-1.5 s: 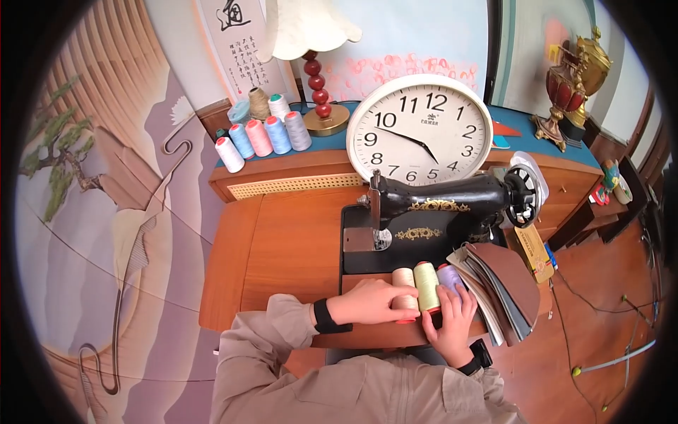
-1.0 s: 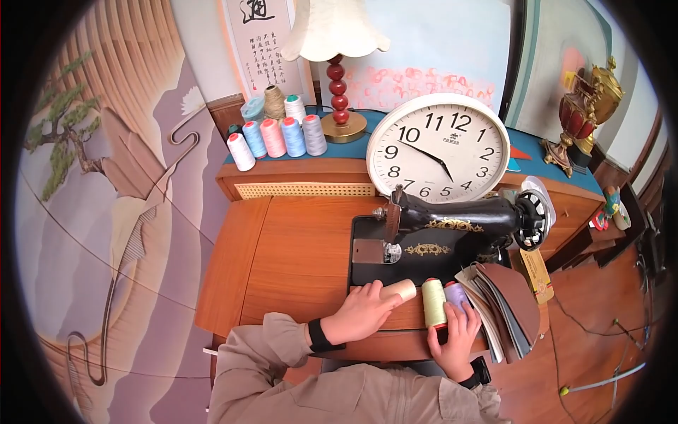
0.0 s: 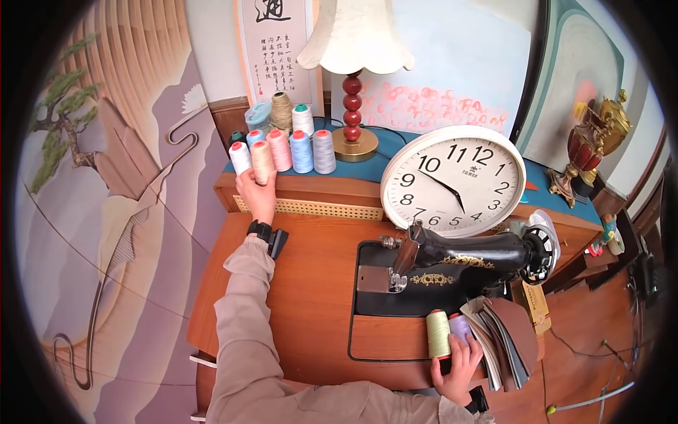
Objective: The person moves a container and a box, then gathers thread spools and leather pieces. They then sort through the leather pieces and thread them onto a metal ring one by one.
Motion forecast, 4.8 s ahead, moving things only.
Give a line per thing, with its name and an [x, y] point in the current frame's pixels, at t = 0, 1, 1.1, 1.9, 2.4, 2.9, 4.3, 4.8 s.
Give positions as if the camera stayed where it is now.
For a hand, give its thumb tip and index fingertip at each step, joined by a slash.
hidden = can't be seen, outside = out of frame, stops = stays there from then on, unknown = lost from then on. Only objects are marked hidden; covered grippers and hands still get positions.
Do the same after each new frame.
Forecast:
light green thread spool: [438, 334] [436, 335] [434, 334] [310, 227] [280, 164] stops
purple thread spool: [460, 330] [460, 330] [460, 330] [460, 330] [460, 330] [460, 330] [307, 166] [313, 171]
left hand: [272, 172]/[252, 170] [439, 358]/[440, 329] [438, 357]/[437, 327] [323, 244]/[314, 213] [291, 171]/[269, 160] [392, 284]/[387, 280] [315, 177]/[301, 146] [326, 206]/[316, 179]
right hand: [435, 361]/[453, 337] [434, 361]/[450, 341] [435, 362]/[448, 342] [435, 360]/[439, 350] [439, 359]/[442, 349] [440, 362]/[452, 344] [435, 371]/[439, 357] [436, 372]/[443, 358]

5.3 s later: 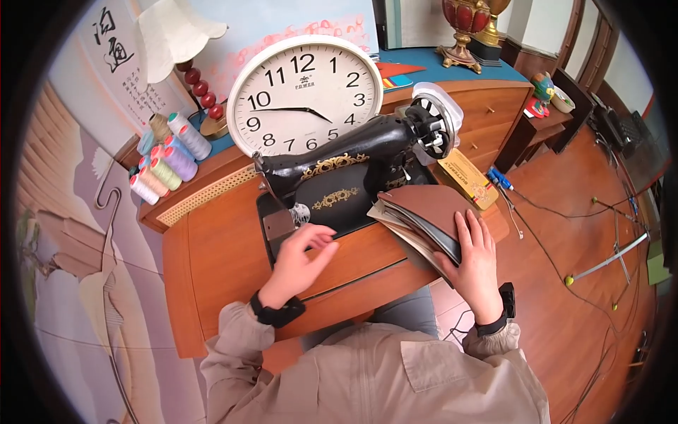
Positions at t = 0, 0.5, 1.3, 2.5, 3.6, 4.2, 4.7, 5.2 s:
bunch of dark leather pieces on a metal ring: [429, 220] [436, 226] [442, 231] [293, 278] [303, 286] [300, 294] [294, 300] [289, 298]
brown leather piece: [436, 208] [443, 210] [445, 221] [289, 281] [294, 281] [289, 273] [276, 272] [279, 264]
left hand: [335, 247]/[332, 235] [408, 256]/[402, 228] [396, 220]/[409, 223] [235, 259]/[259, 238] [271, 262]/[253, 251] [267, 264]/[260, 244] [260, 260]/[262, 258] [231, 242]/[238, 251]
right hand: [443, 254]/[460, 214] [473, 236]/[472, 215] [476, 238]/[484, 215] [373, 285]/[371, 230] [328, 275]/[331, 259] [295, 288]/[283, 242] [290, 284]/[275, 265] [283, 281]/[273, 265]

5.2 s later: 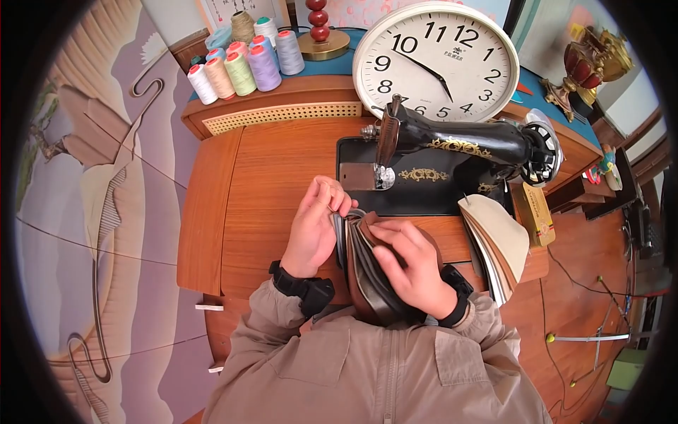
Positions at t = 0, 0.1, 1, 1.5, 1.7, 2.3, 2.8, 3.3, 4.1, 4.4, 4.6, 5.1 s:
bunch of dark leather pieces on a metal ring: [373, 269] [373, 269] [389, 280] [395, 294] [397, 282] [389, 272] [348, 249] [346, 251] [343, 245] [320, 229] [315, 227] [314, 225]
brown leather piece: [408, 235] [377, 230] [393, 230] [417, 235] [468, 236] [502, 238] [513, 248] [498, 236] [502, 240] stops
dark gray leather piece: hidden hidden hidden hidden [408, 269] [399, 258] [359, 233] [357, 237] [353, 226] [321, 192] [305, 186] [302, 182]
left hand: [325, 181]/[330, 196] [321, 179]/[329, 193] [376, 239]/[328, 177] [383, 253]/[352, 184] [375, 247]/[339, 185] [357, 238]/[330, 186] [312, 205]/[297, 171] [298, 203]/[287, 186] [302, 194]/[290, 178] [288, 168]/[269, 159] [271, 166]/[265, 162] [280, 175]/[278, 164]
right hand: [376, 248]/[376, 228] [376, 238]/[379, 225] [392, 231]/[388, 219] [399, 240]/[397, 221] [487, 207]/[488, 195] [468, 235]/[478, 223] [413, 305]/[415, 274] [487, 265]/[498, 223] [447, 294]/[452, 246] [319, 230]/[313, 188] [312, 204]/[307, 183] [316, 208]/[311, 191]

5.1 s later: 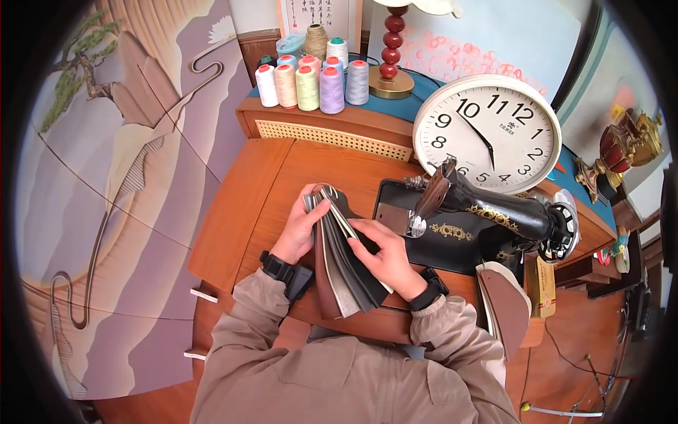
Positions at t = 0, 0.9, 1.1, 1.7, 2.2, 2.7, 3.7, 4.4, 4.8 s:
bunch of dark leather pieces on a metal ring: [346, 254] [340, 258] [340, 262] [354, 258] [353, 259] [338, 256] [338, 265] [340, 267] [347, 280]
brown leather piece: [509, 305] [509, 305] [509, 305] [509, 305] [515, 303] [446, 278] [427, 273] stops
dark gray leather piece: [345, 212] [342, 220] [344, 222] [372, 245] [371, 244] [347, 244] [338, 229] [346, 227] [349, 215]
left hand: [326, 199]/[326, 188] [307, 188]/[314, 193] [295, 185]/[305, 194] [315, 198]/[306, 196] [317, 203]/[313, 194] [292, 204]/[290, 198] [305, 192]/[309, 202] [293, 187]/[328, 200] [298, 195]/[337, 222]
right hand: [353, 240]/[352, 223] [348, 256]/[334, 228] [347, 259]/[332, 232] [412, 289]/[420, 266] [506, 297]/[507, 297] [416, 267]/[419, 267] [344, 253]/[345, 230] [350, 248]/[350, 224] [374, 229]/[367, 202]

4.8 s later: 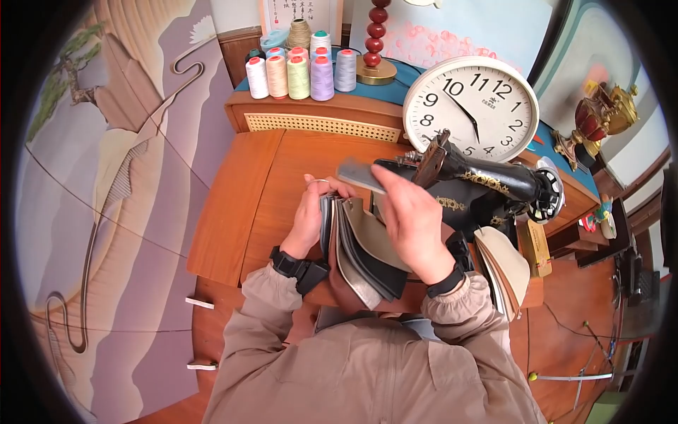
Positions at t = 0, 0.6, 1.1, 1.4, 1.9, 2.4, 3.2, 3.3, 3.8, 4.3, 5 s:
bunch of dark leather pieces on a metal ring: [360, 252] [360, 250] [353, 247] [361, 252] [364, 260] [364, 254] [364, 262] [364, 261] [368, 268] [369, 271] [360, 264]
dark gray leather piece: [368, 178] [436, 230] [436, 230] [436, 230] hidden hidden hidden hidden hidden hidden hidden
olive and black leather pieces: [373, 235] [367, 230] [359, 221] [366, 183] [398, 201] [455, 235] stops
gray leather pieces: hidden hidden hidden [371, 244] [375, 256] [372, 245] [368, 192] [370, 192] [380, 212] [389, 208] [444, 226]
taupe and brown leather pieces: hidden hidden hidden hidden hidden hidden [372, 260] [372, 262] [375, 271] [378, 273] [370, 253]
left hand: [305, 174]/[344, 197] [291, 171]/[331, 194] [294, 172]/[328, 196] [304, 172]/[341, 199] [308, 175]/[345, 204] [300, 171]/[335, 201] [319, 174]/[342, 204] [320, 175]/[346, 203] [331, 184]/[354, 199] [333, 184]/[351, 227] [309, 174]/[340, 214]
right hand: [386, 194]/[379, 167] [385, 250]/[395, 213] [374, 230]/[364, 209] [385, 199]/[379, 175] [414, 192]/[416, 185] [393, 239]/[401, 218] [391, 213]/[380, 184] [389, 214]/[380, 183] [401, 220]/[398, 199] [403, 202]/[405, 183] [362, 254]/[372, 225]

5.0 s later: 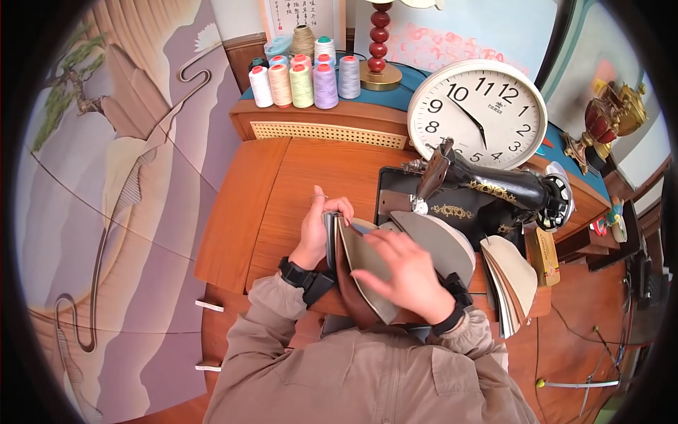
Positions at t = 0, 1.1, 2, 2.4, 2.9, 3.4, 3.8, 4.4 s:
bunch of dark leather pieces on a metal ring: [361, 276] [360, 273] [373, 282] [371, 275] [360, 272] [368, 270] [378, 274] [370, 278]
taupe and brown leather pieces: [371, 265] [378, 235] [380, 230] [477, 224] [439, 236] stops
left hand: [311, 186]/[342, 225] [318, 190]/[347, 217] [345, 204]/[369, 233] [327, 193]/[350, 226] [328, 193]/[350, 223] [331, 195]/[349, 215] [347, 201]/[369, 220] [346, 201]/[359, 232]
right hand: [362, 267]/[372, 237] [392, 227]/[391, 215] [390, 241]/[392, 226] [492, 221]/[501, 207] [344, 269]/[357, 239] [388, 230]/[386, 213] [399, 228]/[396, 204] [374, 247]/[375, 229]

